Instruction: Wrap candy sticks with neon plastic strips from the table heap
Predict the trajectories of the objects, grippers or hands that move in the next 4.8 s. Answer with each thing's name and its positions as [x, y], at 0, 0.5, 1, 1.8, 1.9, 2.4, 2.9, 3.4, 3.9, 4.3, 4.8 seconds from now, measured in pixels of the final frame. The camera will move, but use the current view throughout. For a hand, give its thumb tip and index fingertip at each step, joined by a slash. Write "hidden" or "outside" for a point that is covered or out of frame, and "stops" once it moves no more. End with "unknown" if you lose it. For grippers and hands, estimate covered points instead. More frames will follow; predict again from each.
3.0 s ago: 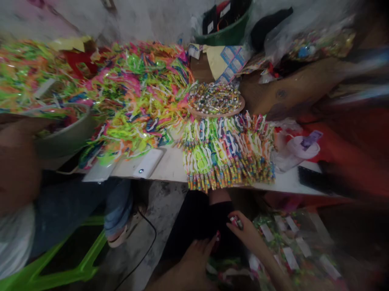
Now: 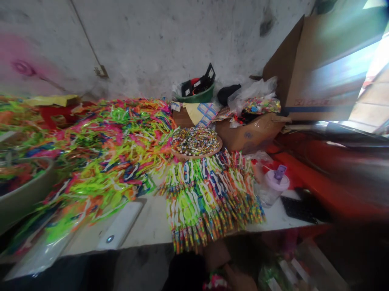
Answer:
pink and white strip candy stick: hidden [226, 267] [235, 280] outside outside outside outside outside outside outside [193, 208]
green and white strip candy stick: hidden [223, 256] [231, 264] outside outside [194, 280] [187, 290] outside outside outside [129, 272]
pink and white strip candy stick: hidden [221, 266] [229, 277] outside outside outside outside outside outside outside [126, 290]

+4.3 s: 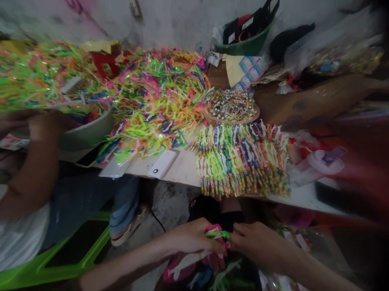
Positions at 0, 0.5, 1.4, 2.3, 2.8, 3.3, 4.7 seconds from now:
pink and white strip candy stick: [191, 259] [224, 164] stops
green and white strip candy stick: [218, 234] [172, 191] [187, 217] [189, 220] [191, 233] [183, 185] [200, 166]
pink and white strip candy stick: [181, 268] [171, 201] [185, 214] [185, 224] [190, 246] [179, 174] [188, 170]
left hand: [228, 254]/[225, 259] [183, 169]/[184, 177] [210, 198]/[212, 206] [213, 206]/[215, 217] [221, 207]/[221, 215] [192, 167]/[192, 173] [192, 179]/[197, 182]
right hand: [235, 247]/[233, 244] [234, 181]/[238, 182] [219, 199]/[216, 194] [221, 197]/[219, 198] [227, 201]/[223, 204] [228, 190]/[226, 179] [235, 210]/[229, 205]

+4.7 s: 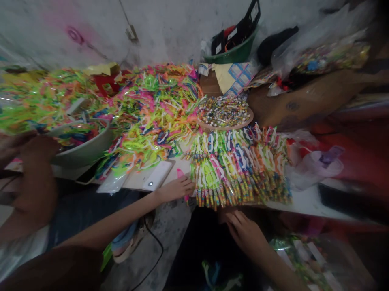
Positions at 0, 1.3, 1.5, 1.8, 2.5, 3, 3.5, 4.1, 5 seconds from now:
pink and white strip candy stick: [182, 181] [188, 223] [190, 222] [191, 222] [191, 219] [194, 179] stops
bunch of green, blue and white strips: [216, 276] [216, 276] [216, 276] [216, 276] [216, 276] [216, 276] [216, 276] [216, 276] outside
left hand: [186, 190]/[192, 192] [209, 223]/[211, 217] [213, 227]/[217, 212] [212, 228]/[214, 216] [208, 224]/[213, 219] [191, 185]/[190, 170] [188, 181]/[189, 171] [187, 194]/[186, 183] outside/[241, 287]
right hand: [230, 222]/[224, 217] [220, 226]/[218, 216] [221, 228]/[217, 220] [220, 231]/[213, 221] [218, 234]/[210, 226] [198, 194]/[198, 190] [190, 184]/[191, 181] [234, 250]/[232, 244] outside

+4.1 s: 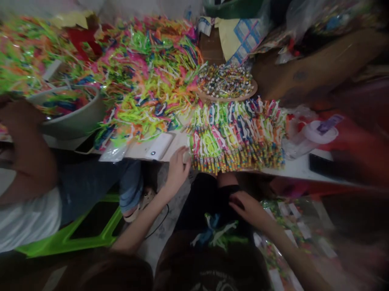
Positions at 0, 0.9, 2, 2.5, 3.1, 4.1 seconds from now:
bunch of green, blue and white strips: [214, 232] [228, 255] [222, 194] [217, 197] [216, 195] [222, 196]
left hand: [191, 159]/[189, 150] [225, 264]/[236, 228] [229, 208]/[223, 190] [221, 191]/[224, 194] [222, 192]/[224, 193] [227, 215]/[224, 191]
right hand: [232, 202]/[230, 199] [238, 261]/[230, 249] [222, 182]/[224, 181] [225, 177]/[224, 174] [231, 182]/[231, 179] [232, 181]/[229, 180]

